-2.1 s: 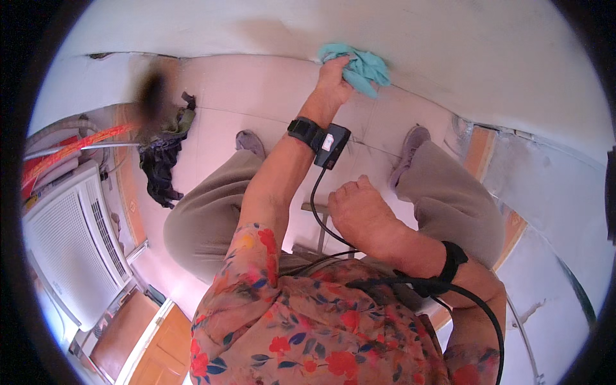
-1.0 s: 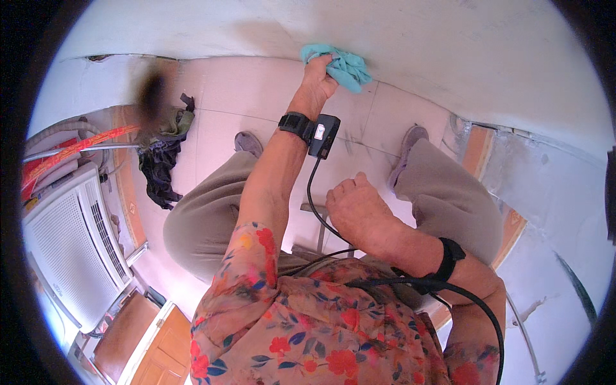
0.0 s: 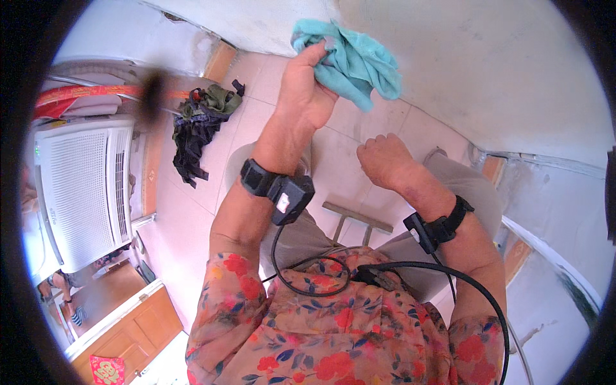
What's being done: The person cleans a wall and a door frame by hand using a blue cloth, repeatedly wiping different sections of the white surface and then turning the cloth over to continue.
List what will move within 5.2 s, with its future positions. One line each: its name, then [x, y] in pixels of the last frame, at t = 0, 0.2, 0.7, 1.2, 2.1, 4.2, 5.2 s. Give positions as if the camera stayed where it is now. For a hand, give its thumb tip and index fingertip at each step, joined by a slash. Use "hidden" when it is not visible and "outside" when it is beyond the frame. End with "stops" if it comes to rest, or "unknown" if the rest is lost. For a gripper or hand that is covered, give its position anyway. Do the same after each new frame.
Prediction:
turquoise cleaning cloth: [350, 60] [362, 65] [367, 63] [369, 64] [375, 73] [378, 139] [297, 69]
left hand: [328, 40]/[338, 35] [339, 49]/[352, 46] [347, 44]/[354, 44] [347, 44]/[363, 44] [343, 45]/[356, 42] [413, 136]/[418, 147] [331, 61]/[350, 56]
right hand: [370, 162]/[371, 162] [375, 161]/[375, 162] [381, 117]/[384, 107] [388, 146]/[388, 132] [384, 135]/[379, 101] [379, 130]/[380, 107] [354, 83]/[350, 65]

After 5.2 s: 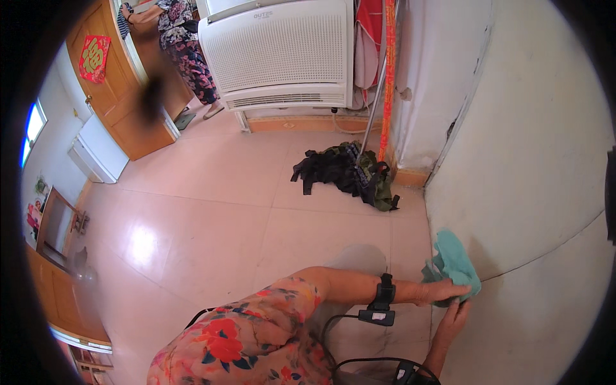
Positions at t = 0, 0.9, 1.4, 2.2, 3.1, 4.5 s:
turquoise cleaning cloth: [454, 266] [455, 317] [456, 314] [507, 344] hidden outside
left hand: [469, 287]/[470, 290] [467, 306]/[471, 288] [464, 301]/[463, 306] [475, 288]/[473, 298] [469, 285]/[468, 293] [474, 295]/[471, 305]
right hand: [457, 300]/[463, 291] [484, 319]/[471, 310] [485, 317]/[480, 311] [510, 358]/[526, 354] unknown

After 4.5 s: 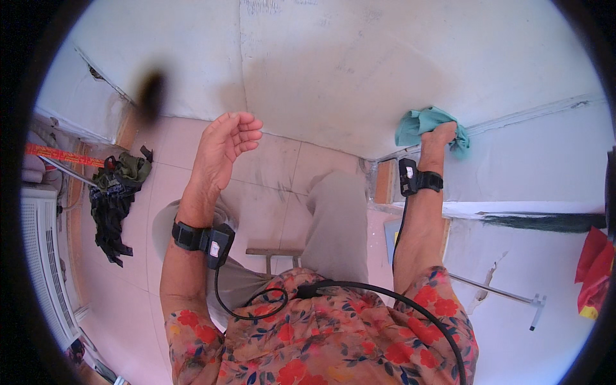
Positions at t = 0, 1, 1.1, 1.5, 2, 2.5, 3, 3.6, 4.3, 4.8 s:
turquoise cleaning cloth: [431, 125] [371, 97] [405, 89] [428, 113] [421, 109] [410, 145] [400, 124] [366, 106] [317, 101] [389, 96]
left hand: [236, 114]/[250, 118] [234, 113]/[248, 118] [233, 115]/[249, 120] [233, 117]/[246, 120] [235, 116]/[250, 120] [237, 125]/[251, 129] [254, 119]/[265, 125] [250, 119]/[262, 127] [242, 117]/[255, 124] [247, 119]/[260, 127]
right hand: [451, 120]/[444, 113] [361, 96]/[362, 77] [395, 92]/[405, 78] [427, 100]/[441, 103] [409, 97]/[430, 92] [425, 135]/[423, 133] [416, 113]/[416, 107] [362, 114]/[366, 91] [301, 106]/[292, 93] [388, 106]/[389, 92]

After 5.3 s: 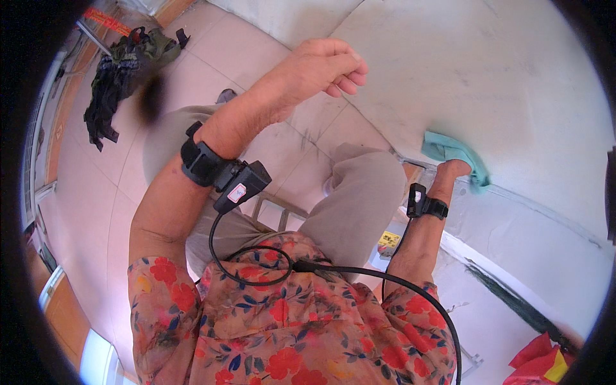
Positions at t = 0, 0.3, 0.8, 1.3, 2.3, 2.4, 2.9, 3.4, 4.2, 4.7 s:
turquoise cleaning cloth: [456, 155] [421, 130] [409, 124] [454, 72] [347, 71] [334, 61] [308, 1] [393, 25] [349, 47] [361, 82]
right hand: [469, 149]/[466, 145] [443, 131]/[436, 128] [428, 116]/[420, 113] [459, 67]/[462, 48] [346, 103]/[348, 88] [347, 109]/[350, 99] [330, 139]/[334, 129] [329, 145]/[328, 142] [326, 169]/[324, 162] [334, 169]/[331, 158]

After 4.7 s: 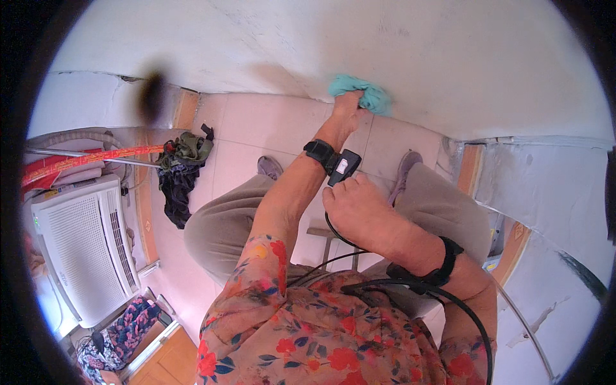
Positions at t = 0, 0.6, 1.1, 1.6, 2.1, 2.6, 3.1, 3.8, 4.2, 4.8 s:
turquoise cleaning cloth: [362, 92] [330, 97] [363, 90] [326, 90] [319, 78] [362, 86] [339, 64] [287, 102] [310, 109] [293, 106]
left hand: [363, 91]/[365, 87] [331, 95]/[329, 90] [353, 84]/[359, 82] [323, 87]/[326, 80] [314, 72]/[318, 68] [351, 78]/[356, 75] [323, 53]/[327, 47] [275, 96]/[281, 84] [301, 105]/[311, 95] [283, 103]/[291, 93]
right hand: [342, 209]/[337, 199] [346, 218]/[344, 208] [345, 217]/[331, 202] [343, 215]/[342, 206] [349, 218]/[341, 202] [343, 221]/[341, 212] [342, 216]/[336, 204] [338, 176]/[332, 160] [319, 184]/[319, 157] [316, 178]/[319, 152]

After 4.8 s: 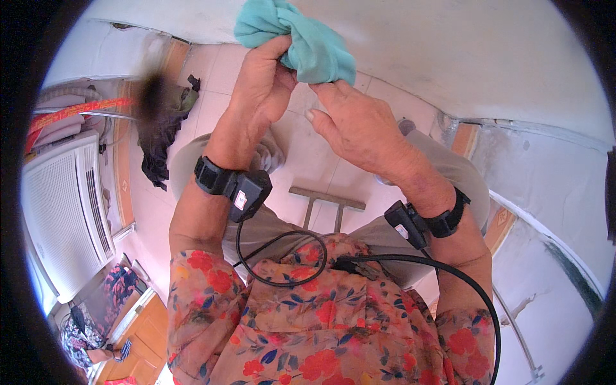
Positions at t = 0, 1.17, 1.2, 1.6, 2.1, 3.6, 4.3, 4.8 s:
turquoise cleaning cloth: [300, 40] [322, 53] [323, 53] [342, 63] [324, 55] [287, 44] [259, 66] [247, 72]
left hand: [289, 36]/[299, 28] [316, 48]/[321, 42] [317, 48]/[322, 42] [339, 62]/[345, 60] [324, 57]/[330, 51] [134, 105]/[150, 84] unknown
right hand: [315, 118]/[321, 91] [340, 133]/[337, 115] [342, 134]/[337, 117] [356, 136]/[351, 124] [342, 126]/[334, 116] [309, 34]/[288, 12] [274, 62]/[256, 46] [266, 67]/[249, 53]

